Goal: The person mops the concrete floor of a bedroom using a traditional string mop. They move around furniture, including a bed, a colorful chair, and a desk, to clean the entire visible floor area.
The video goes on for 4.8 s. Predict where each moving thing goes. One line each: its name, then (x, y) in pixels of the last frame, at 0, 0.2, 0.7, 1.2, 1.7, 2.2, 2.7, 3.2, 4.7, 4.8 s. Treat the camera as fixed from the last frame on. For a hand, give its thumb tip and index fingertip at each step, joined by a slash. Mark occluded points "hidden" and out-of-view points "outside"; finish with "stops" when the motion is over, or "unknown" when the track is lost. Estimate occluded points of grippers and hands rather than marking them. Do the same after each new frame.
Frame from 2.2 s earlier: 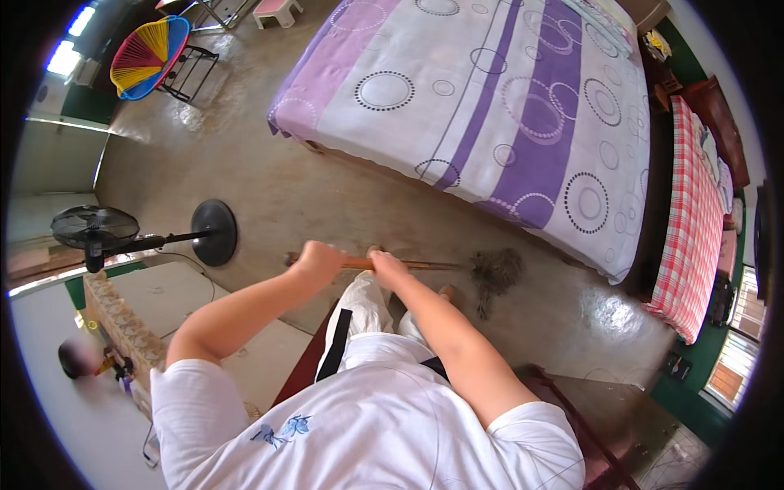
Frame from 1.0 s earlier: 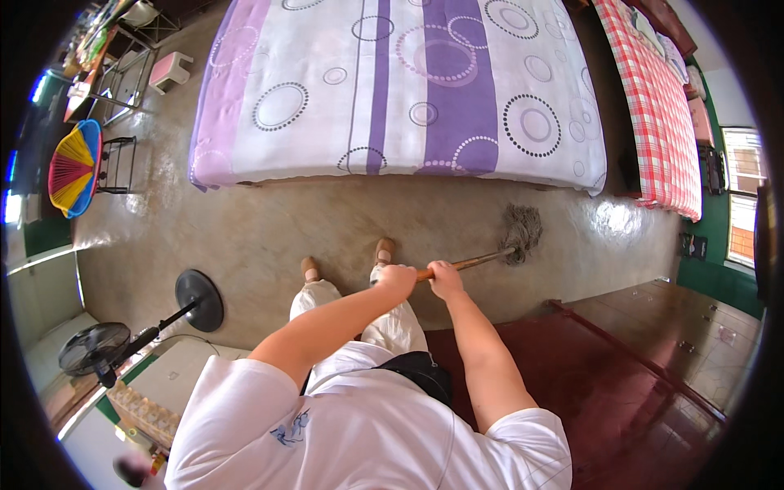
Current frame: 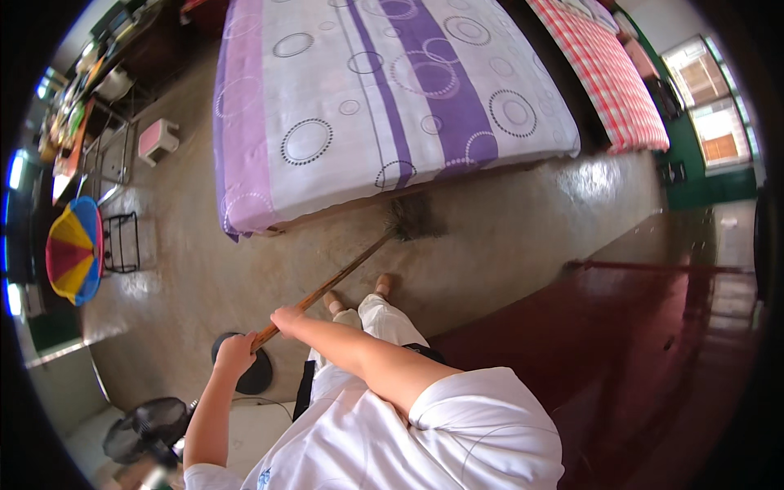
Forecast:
wooden-handled string mop: (333, 282) (351, 260) (463, 251) (423, 268) (304, 287) (365, 297) (463, 295) (339, 260) (297, 313) (286, 317)
left hand: (252, 353)/(253, 337) (262, 311)/(265, 295) (403, 276)/(410, 265) (330, 283)/(343, 275) (197, 288)/(210, 275) (276, 302)/(285, 290) (403, 309)/(410, 299) (254, 261)/(262, 254) (278, 296)/(281, 296) (268, 298)/(269, 297)
right hand: (285, 328)/(280, 324) (295, 293)/(292, 290) (422, 261)/(420, 261) (361, 276)/(360, 277) (239, 294)/(237, 286) (306, 305)/(305, 297) (423, 309)/(427, 298) (288, 267)/(290, 260) (221, 308)/(248, 315) (213, 301)/(238, 312)

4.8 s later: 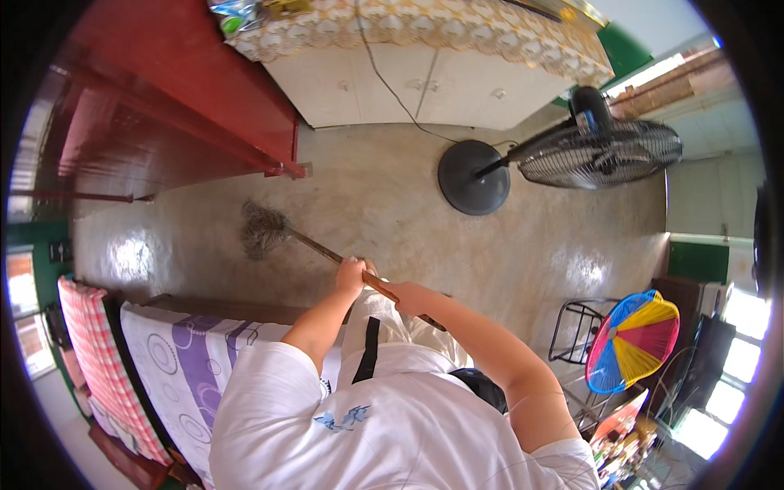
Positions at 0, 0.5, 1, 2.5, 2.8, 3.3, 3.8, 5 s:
wooden-handled string mop: (336, 257) (447, 246) (468, 252) (580, 327) (575, 347) (543, 398) (538, 412) (501, 421)
left hand: (364, 272)/(363, 273) (454, 270)/(452, 270) (461, 275)/(460, 276) (559, 340)/(561, 340) (550, 359)/(551, 359) (513, 406)/(512, 406) (501, 416)/(502, 417) (474, 416)/(474, 414)
right hand: (401, 304)/(377, 282) (479, 324)/(479, 297) (469, 337)/(479, 310) (588, 386)/(588, 368) (564, 409)/(572, 390) (507, 442)/(518, 433) (500, 458)/(514, 448) (461, 463)/(477, 454)

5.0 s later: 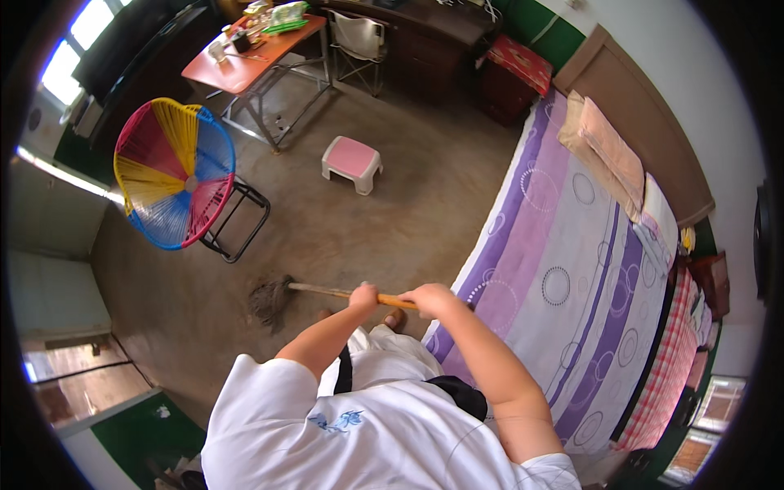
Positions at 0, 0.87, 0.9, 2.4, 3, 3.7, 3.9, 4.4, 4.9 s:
wooden-handled string mop: (347, 294) (471, 207) (472, 199) (386, 282) (292, 212) (400, 297) (418, 312) (410, 321) (400, 313)
left hand: (375, 298)/(374, 296) (481, 237)/(481, 235) (481, 231)/(480, 228) (402, 308)/(405, 305) (304, 227)/(307, 225) (422, 318)/(424, 312) (444, 329)/(446, 323) (336, 197)/(338, 198) (327, 161)/(317, 152)
right hand: (424, 310)/(398, 297) (498, 267)/(501, 245) (497, 258)/(501, 237) (438, 339)/(431, 306) (319, 242)/(307, 221) (482, 345)/(477, 334) (506, 357)/(507, 353) (491, 357)/(492, 356) (365, 182)/(376, 186)

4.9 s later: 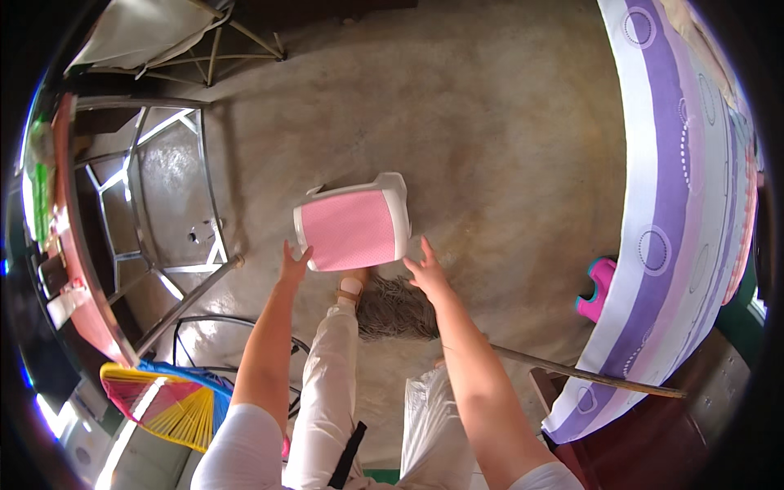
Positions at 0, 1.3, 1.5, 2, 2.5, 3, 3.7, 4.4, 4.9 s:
wooden-handled string mop: (539, 364) (539, 364) (543, 369) (533, 403) (515, 355) (339, 244) (333, 286) (513, 381) (578, 224)
left hand: (313, 250)/(284, 238) (557, 263)/(567, 243) (507, 358)/(517, 347) (544, 399)/(541, 404) (547, 368)/(542, 368) (390, 263)/(375, 250) (431, 313)/(420, 308) (538, 344)/(546, 327) (588, 214)/(586, 208)
right hand: (406, 258)/(422, 239) (557, 291)/(572, 284) (539, 375)/(543, 367) (568, 438)/(570, 425) (559, 424)/(564, 411) (409, 327)/(411, 316) (494, 419)/(481, 374) (645, 435)/(635, 415) unknown

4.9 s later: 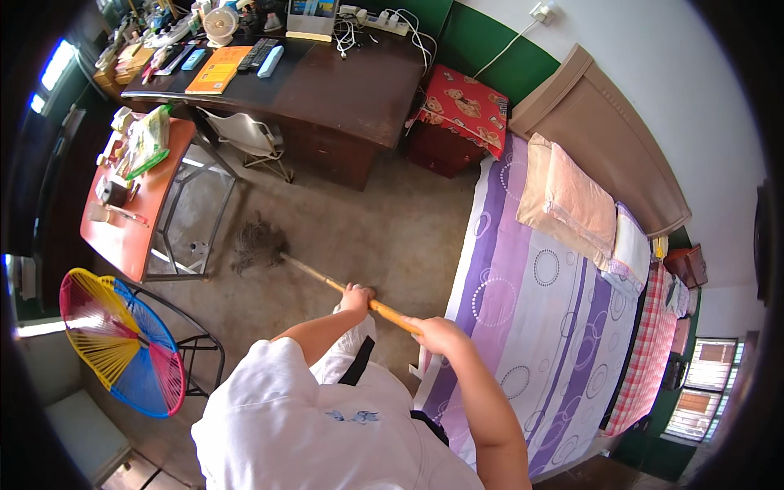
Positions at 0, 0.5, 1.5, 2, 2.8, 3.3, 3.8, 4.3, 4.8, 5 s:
wooden-handled string mop: (341, 289) (421, 235) (418, 264) (331, 334) (396, 276) (455, 250) (396, 286) (310, 360) (347, 332) (381, 297)
left hand: (366, 301)/(367, 300) (444, 267)/(445, 265) (445, 284)/(441, 275) (377, 329)/(370, 324) (418, 284)/(415, 279) (484, 268)/(481, 266) (428, 294)/(428, 292) (338, 349)/(337, 347) (360, 327)/(358, 325) (392, 296)/(390, 295)
right hand: (420, 337)/(405, 317) (500, 302)/(482, 281) (532, 298)/(500, 274) (395, 328)/(382, 326) (476, 290)/(450, 279) (533, 294)/(514, 273) (485, 317)/(459, 297) (380, 352)/(352, 353) (402, 325)/(384, 326) (441, 294)/(423, 295)

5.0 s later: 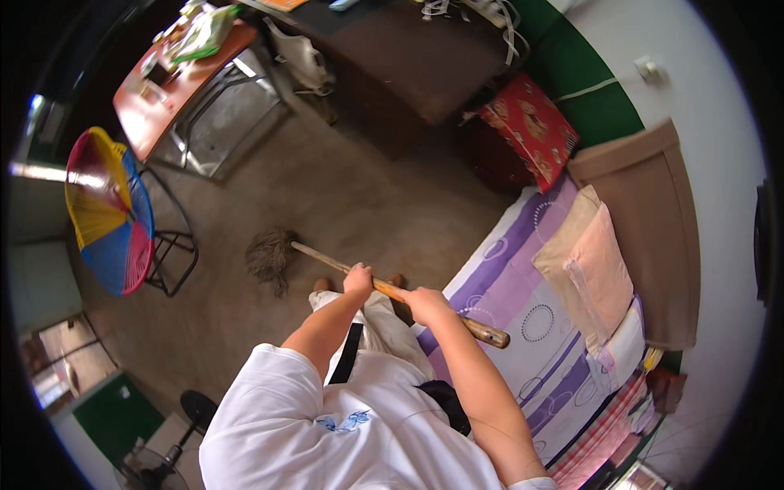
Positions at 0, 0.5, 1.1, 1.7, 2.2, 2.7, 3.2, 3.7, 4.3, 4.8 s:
wooden-handled string mop: (355, 274) (470, 267) (429, 272) (285, 291) (339, 300) (423, 339) (323, 347) (250, 383) (279, 343) (407, 307)
left hand: (371, 278)/(369, 276) (471, 289)/(473, 287) (433, 301)/(435, 297) (308, 295)/(308, 293) (355, 304)/(355, 301) (435, 356)/(437, 354) (355, 353)/(355, 348) (273, 377)/(271, 373) (311, 332)/(309, 330) (440, 319)/(437, 312)
right hand: (413, 301)/(396, 293) (506, 343)/(501, 316) (468, 355)/(463, 325) (321, 328)/(313, 318) (393, 353)/(377, 337) (457, 417)/(457, 393) (384, 406)/(368, 388) (288, 399)/(273, 389) (332, 364)/(316, 352) (460, 386)/(460, 361)

